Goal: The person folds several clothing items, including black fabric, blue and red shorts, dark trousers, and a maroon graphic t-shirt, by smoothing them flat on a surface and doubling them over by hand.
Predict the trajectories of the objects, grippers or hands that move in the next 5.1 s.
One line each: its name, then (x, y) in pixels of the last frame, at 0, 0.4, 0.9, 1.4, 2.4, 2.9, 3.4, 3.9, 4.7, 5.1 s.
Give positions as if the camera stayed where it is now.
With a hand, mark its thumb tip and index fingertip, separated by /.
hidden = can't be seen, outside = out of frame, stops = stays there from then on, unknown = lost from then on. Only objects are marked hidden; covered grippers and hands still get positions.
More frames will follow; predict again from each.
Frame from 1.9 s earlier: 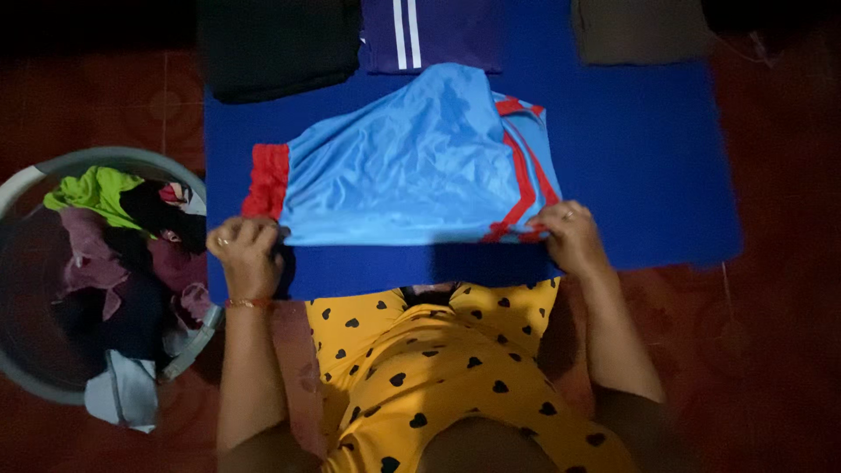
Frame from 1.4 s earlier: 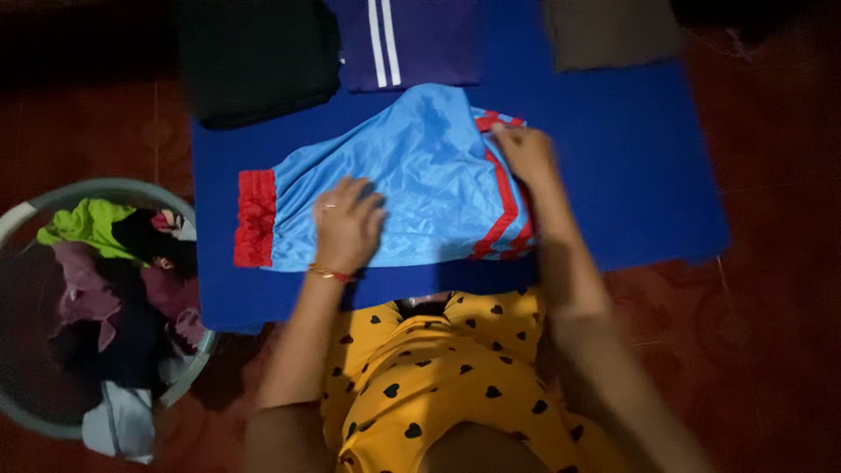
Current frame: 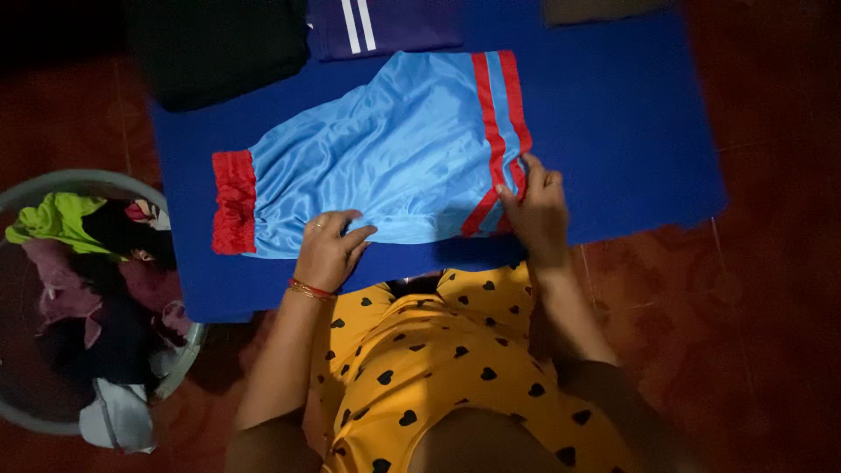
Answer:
light blue shorts with red trim: (381, 164) (390, 183) (390, 200) (390, 208) (389, 192) (386, 197) (389, 189) stops
left hand: (369, 246)/(374, 230) (377, 266)/(385, 256) (407, 127)/(406, 91) (398, 180)/(437, 160) (409, 107)/(404, 102) (398, 135)/(405, 122) (395, 101)/(395, 91) (394, 111)/(396, 106) (459, 148)/(458, 120) (446, 159)/(438, 123)
right hand: (500, 186)/(527, 156) (531, 204)/(534, 192) (493, 107)/(508, 75) (522, 185)/(515, 175) (495, 130)/(498, 96) (489, 151)/(491, 146) (498, 77)/(501, 74) (509, 105)/(508, 99) (476, 111)/(473, 93) (459, 126)/(469, 94)

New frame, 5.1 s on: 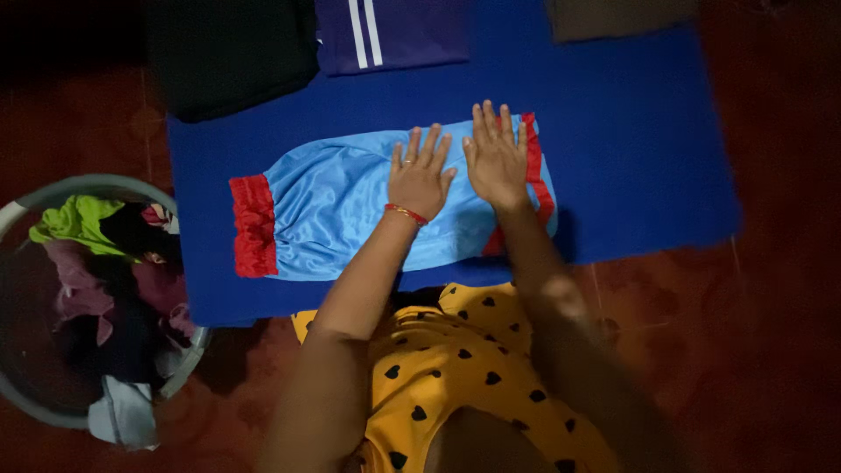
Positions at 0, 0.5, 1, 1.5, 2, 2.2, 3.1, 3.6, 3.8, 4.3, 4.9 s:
light blue shorts with red trim: (392, 201) (392, 201) (392, 205) (401, 206) (449, 195) (455, 198) (454, 191) (462, 185) (462, 185) (466, 194) (450, 206)
left hand: (453, 173)/(446, 137) (294, 197)/(244, 169) (263, 227)/(260, 221) (274, 198)/(255, 176) (505, 180)/(493, 136) (502, 184)/(498, 152) (496, 227)/(499, 189) (479, 189)/(485, 169) (464, 153)/(461, 121) (459, 149)/(443, 115) (423, 170)/(417, 154)
right hand: (467, 141)/(477, 110) (461, 141)/(469, 110) (418, 172)/(412, 146) (412, 174)/(406, 148) (460, 168)/(457, 144) (468, 177)/(462, 157) (512, 174)/(513, 147) (508, 161)/(509, 128) (471, 151)/(479, 117) (491, 158)/(522, 122) (488, 176)/(503, 151)

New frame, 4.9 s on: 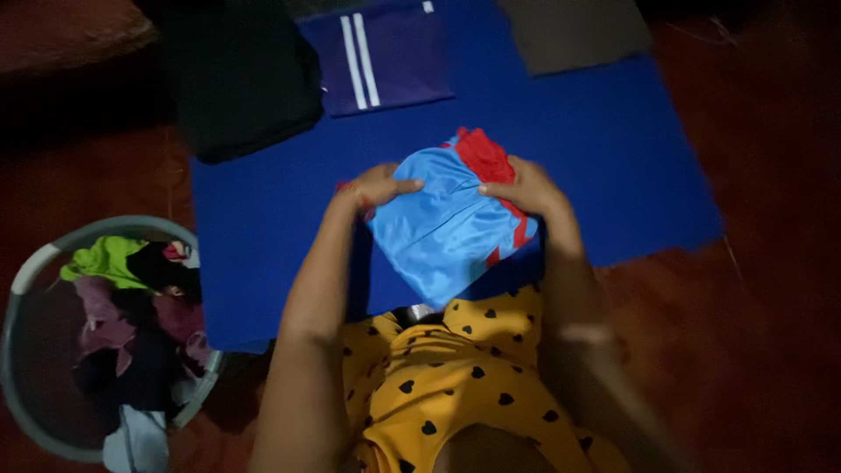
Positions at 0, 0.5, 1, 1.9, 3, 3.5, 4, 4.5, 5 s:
light blue shorts with red trim: (449, 217) (365, 211) (372, 211) (365, 208) (226, 66) (237, 82) stops
dark navy shorts with pale pockets: (129, 386) (129, 386) (129, 386) (129, 386) (129, 386) (129, 386) (129, 386) (129, 386) (118, 409)
left hand: (421, 185)/(416, 173) (328, 231)/(310, 231) (357, 178)/(336, 153) (334, 207)/(311, 182) (185, 56)/(155, 27) (191, 54)/(170, 30) (204, 79)/(181, 58) (165, 290)/(125, 296) (123, 395)/(100, 392)
right hand: (481, 185)/(493, 163) (346, 156)/(338, 125) (356, 180)/(349, 151) (389, 190)/(385, 159) (208, 49)/(194, 10) (193, 49)/(183, 23) (215, 94)/(203, 64) (165, 277)/(136, 249) (164, 367)/(118, 352)

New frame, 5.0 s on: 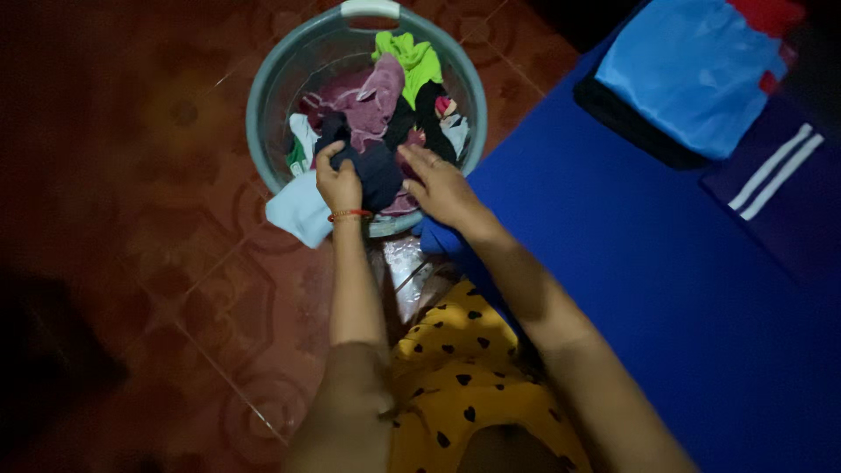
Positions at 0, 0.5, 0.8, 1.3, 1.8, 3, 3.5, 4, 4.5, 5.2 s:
dark navy shorts with pale pockets: (352, 173) (441, 188) (555, 183) (664, 184) (654, 186) (701, 234) (699, 260) (652, 206) (699, 208) (677, 216)
left hand: (348, 160)/(340, 141) (553, 164)/(552, 156) (739, 242)/(825, 243) (702, 301)/(729, 288) (739, 302)/(752, 291) (703, 392)/(706, 370) (718, 341)/(714, 334) (600, 121)/(572, 127) (671, 198)/(637, 195) (674, 215)/(644, 234)
right hand: (408, 186)/(402, 144) (466, 196)/(471, 170) (641, 192)/(625, 178) (681, 269)/(712, 257) (711, 253)/(697, 233) (790, 311)/(788, 300) (714, 271)/(722, 261) (773, 230)/(776, 225) (802, 263)/(824, 261) (768, 252)/(757, 252)

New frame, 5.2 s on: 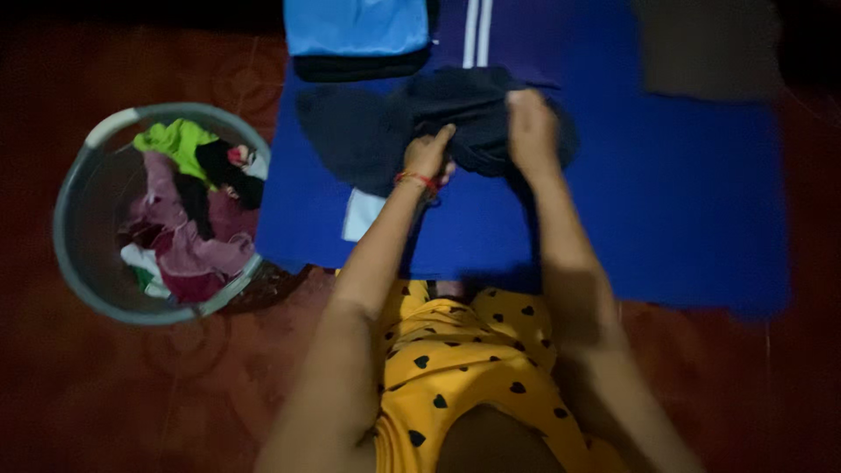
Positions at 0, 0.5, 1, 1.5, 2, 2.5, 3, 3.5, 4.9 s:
dark navy shorts with pale pockets: (434, 125) (518, 125) (496, 126) (478, 149) (504, 176) (525, 175) (499, 169) (505, 134) (470, 103)
left hand: (444, 122)/(448, 149) (479, 108)/(478, 136) (467, 156)/(460, 143) (385, 96)/(405, 104) (562, 235)/(534, 237) (555, 297)/(534, 302) (398, 94)/(399, 120) (365, 111)/(386, 118) (348, 81)/(363, 88)
right hand: (516, 100)/(516, 104) (617, 105)/(598, 99) (600, 98)/(589, 112) (603, 124)/(619, 123) (490, 172)/(483, 170) (482, 177)/(479, 176) (484, 161)/(482, 164) (667, 121)/(636, 94) (613, 162)/(615, 142)

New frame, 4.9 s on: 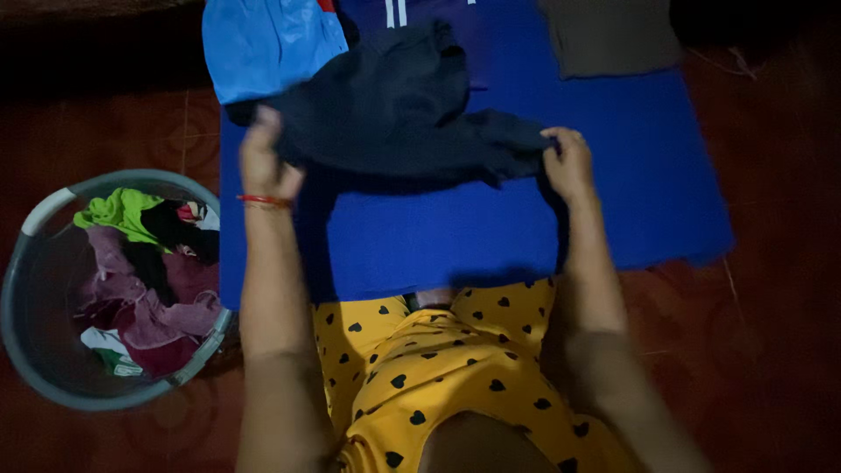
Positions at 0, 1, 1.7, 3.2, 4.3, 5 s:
dark navy shorts with pale pockets: (401, 118) (417, 121) (415, 157) (412, 200) (414, 192) (411, 188)
left hand: (276, 119)/(293, 123) (288, 111)/(289, 124) (326, 240)/(320, 198) (402, 174)/(384, 146) stops
right hand: (549, 148)/(547, 129) (597, 110)/(598, 100) (552, 197)/(557, 165) (467, 137)/(476, 126) (437, 77)/(434, 79) (482, 23)/(490, 7)

